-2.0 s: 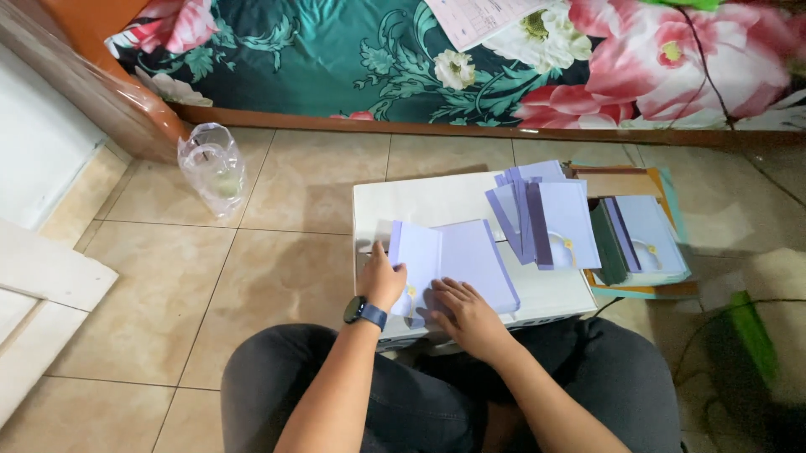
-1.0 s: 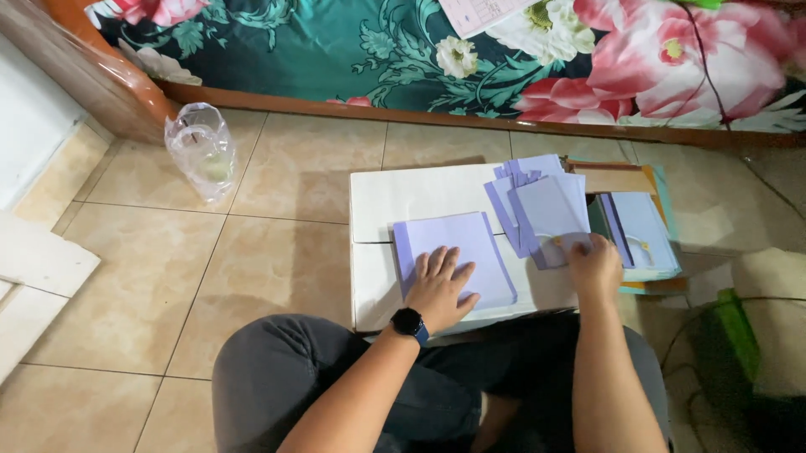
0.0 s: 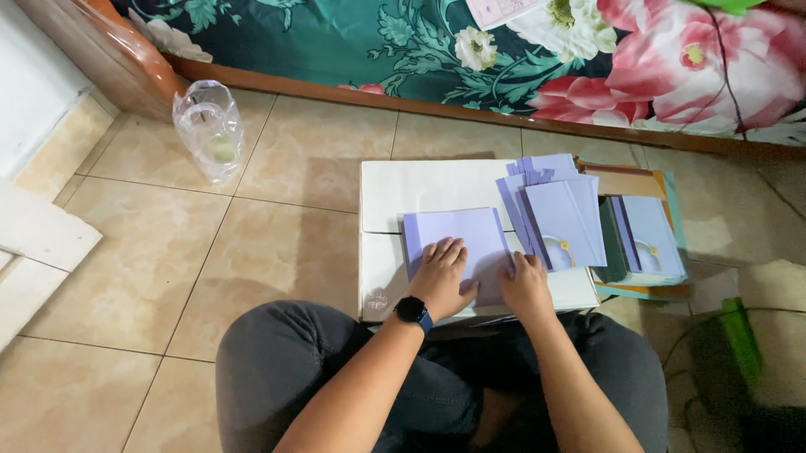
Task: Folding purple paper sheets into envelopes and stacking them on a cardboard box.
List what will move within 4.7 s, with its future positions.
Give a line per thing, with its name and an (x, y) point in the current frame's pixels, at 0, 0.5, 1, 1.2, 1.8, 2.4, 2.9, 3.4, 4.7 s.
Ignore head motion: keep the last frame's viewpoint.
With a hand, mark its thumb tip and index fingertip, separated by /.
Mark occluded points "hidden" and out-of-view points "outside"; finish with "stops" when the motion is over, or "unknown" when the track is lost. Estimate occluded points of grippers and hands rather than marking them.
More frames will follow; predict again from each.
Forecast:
purple paper sheet: (457, 253) (470, 248) (456, 253) (456, 253) (445, 253) (429, 259) (428, 256) (428, 257) (556, 210)
left hand: (474, 283)/(463, 250) (476, 280)/(463, 253) (460, 242)/(462, 246) (464, 244)/(462, 247) (431, 249)/(414, 204) (451, 265)/(451, 238) (443, 263)/(439, 234) (433, 259)/(422, 230) (471, 265)/(471, 234)
right hand: (503, 270)/(513, 257) (503, 262)/(503, 240) (474, 284)/(462, 245) (460, 286)/(464, 245) (485, 267)/(483, 247) (463, 287)/(454, 261) (446, 239)/(441, 211) (454, 298)/(471, 280) (583, 245)/(592, 227)

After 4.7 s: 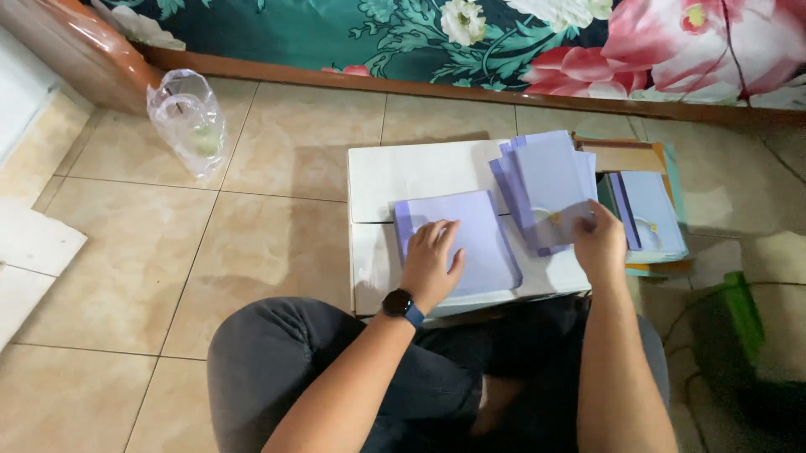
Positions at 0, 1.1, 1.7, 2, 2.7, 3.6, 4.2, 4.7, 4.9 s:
purple paper sheet: (550, 190) (560, 203) stops
purple paper sheet: (458, 242) (449, 239) (420, 242) stops
left hand: (463, 252)/(461, 220) (461, 266)/(453, 242) (439, 254)/(435, 220) (440, 251)/(433, 221) (438, 250)/(434, 219) (473, 295)/(464, 256) (468, 292)/(465, 264) (471, 295)/(460, 264) (470, 299)/(461, 263)
right hand: (579, 224)/(588, 205) (486, 247)/(484, 234) (458, 258)/(451, 246) (441, 230)/(433, 200) (459, 266)/(473, 242) (480, 241)/(484, 232) (482, 240)/(495, 228) stops

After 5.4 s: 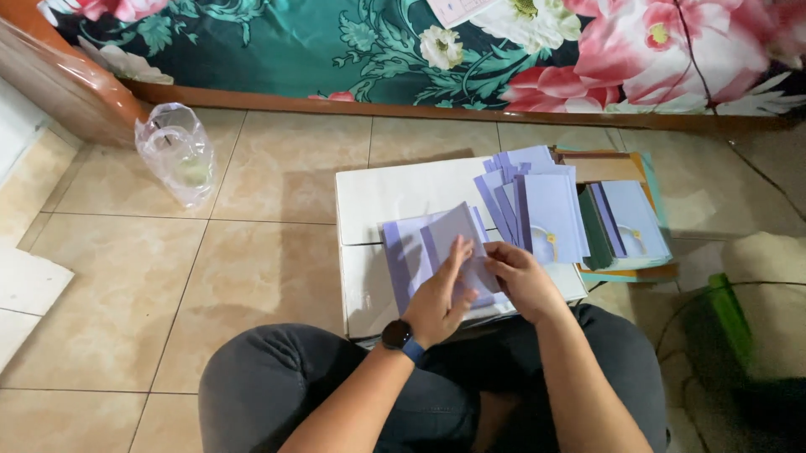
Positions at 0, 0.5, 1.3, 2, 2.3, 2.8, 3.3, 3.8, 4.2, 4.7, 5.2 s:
purple paper sheet: (458, 255) (554, 226) (521, 237) (521, 237) (521, 237) (521, 237) (521, 237) (521, 237) hidden hidden hidden
purple paper sheet: (405, 258) (405, 258) (423, 262) (403, 272) (403, 269) (407, 268) (403, 271) (404, 266) (553, 223) (536, 232) (536, 232)
purple paper sheet: hidden hidden hidden hidden hidden hidden hidden (418, 267) (418, 267) (418, 267) (402, 276)
left hand: (474, 290)/(457, 237) (463, 285)/(446, 253) (412, 242)/(418, 244) (423, 269)/(421, 244) (419, 266)/(415, 240) (418, 270)/(417, 242) (414, 277)/(416, 249) (423, 274)/(427, 239) (462, 288)/(450, 256) (461, 300)/(443, 256) (466, 300)/(444, 262)
right hand: (484, 259)/(480, 251) (571, 238)/(595, 225) (450, 278)/(444, 278) (432, 251)/(423, 224) (444, 308)/(437, 273) (450, 275)/(460, 263) (441, 284)/(455, 270) (442, 280)/(446, 263) (582, 243)/(589, 234) (479, 271)/(495, 260) (477, 276)/(476, 250)

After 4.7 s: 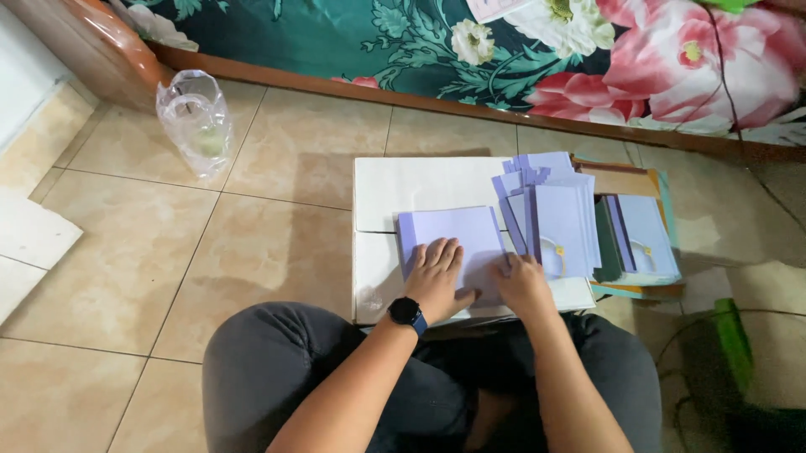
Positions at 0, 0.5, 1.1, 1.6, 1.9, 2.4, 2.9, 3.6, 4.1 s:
purple paper sheet: (453, 254) (443, 257) (415, 259) (423, 260) (417, 258) (419, 260) (423, 262) (438, 247) (553, 234)
left hand: (474, 293)/(459, 249) (479, 294)/(459, 255) (448, 260)/(460, 233) (445, 271)/(455, 245) (443, 258)/(434, 228) (437, 260)/(433, 230) (434, 257)/(429, 222) (453, 252)/(444, 215) (475, 286)/(463, 251)
right hand: (491, 268)/(507, 259) (493, 271)/(494, 245) (449, 301)/(447, 288) (475, 293)/(459, 280) (469, 296)/(459, 277) (446, 249)/(442, 217) (467, 296)/(477, 286) (486, 265)/(487, 239) (570, 254)/(600, 233)

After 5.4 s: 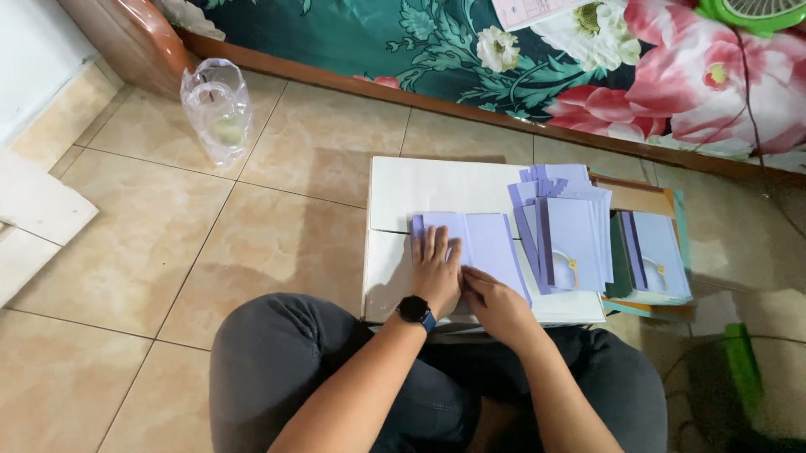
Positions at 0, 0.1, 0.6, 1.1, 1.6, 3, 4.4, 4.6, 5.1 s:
purple paper sheet: (441, 258) (442, 261) (437, 259) (440, 261) (439, 258) (572, 250) stops
purple paper sheet: hidden hidden hidden hidden hidden (473, 262) (439, 258) stops
left hand: (457, 267)/(459, 240) (457, 268)/(458, 240) (454, 265)/(449, 235) (453, 265)/(452, 235) (471, 305)/(477, 265) (484, 289)/(477, 258) (454, 257)/(461, 231) (458, 266)/(457, 239) (452, 266)/(451, 236)
right hand: (468, 294)/(462, 281) (471, 289)/(465, 273) (465, 278)/(463, 245) (464, 272)/(479, 269) (482, 272)/(481, 272) (585, 254)/(609, 238) (470, 290)/(460, 282) (472, 279)/(461, 253) (463, 278)/(461, 246)

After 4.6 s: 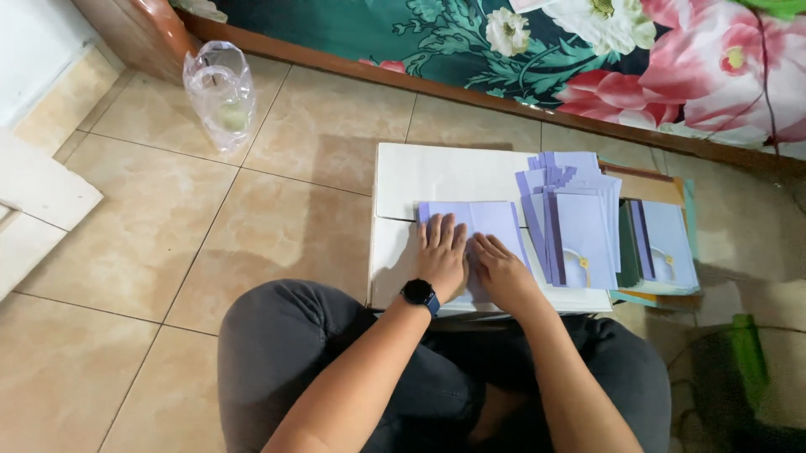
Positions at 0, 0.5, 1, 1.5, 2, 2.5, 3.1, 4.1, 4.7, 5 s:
purple paper sheet: (446, 247) (447, 249) (447, 246) (447, 245) (447, 248) (457, 230) (599, 234) (580, 243) stops
purple paper sheet: hidden hidden hidden hidden hidden (503, 242) (503, 242) (483, 246) (443, 245) (442, 246)
left hand: (465, 254)/(465, 227) (459, 253)/(460, 224) (456, 249)/(461, 223) (461, 240)/(458, 210) (436, 230)/(416, 196) (457, 232)/(437, 203) (502, 267)/(504, 243) (483, 254)/(484, 244) (465, 249)/(462, 224) (463, 248)/(461, 222)
right hand: (480, 267)/(470, 241) (470, 265)/(469, 234) (476, 282)/(491, 248) (491, 259)/(505, 238) (476, 272)/(490, 243) (466, 277)/(478, 246) (622, 253)/(631, 239) (512, 247)/(508, 245) (475, 261)/(467, 233) (467, 234)/(465, 206)

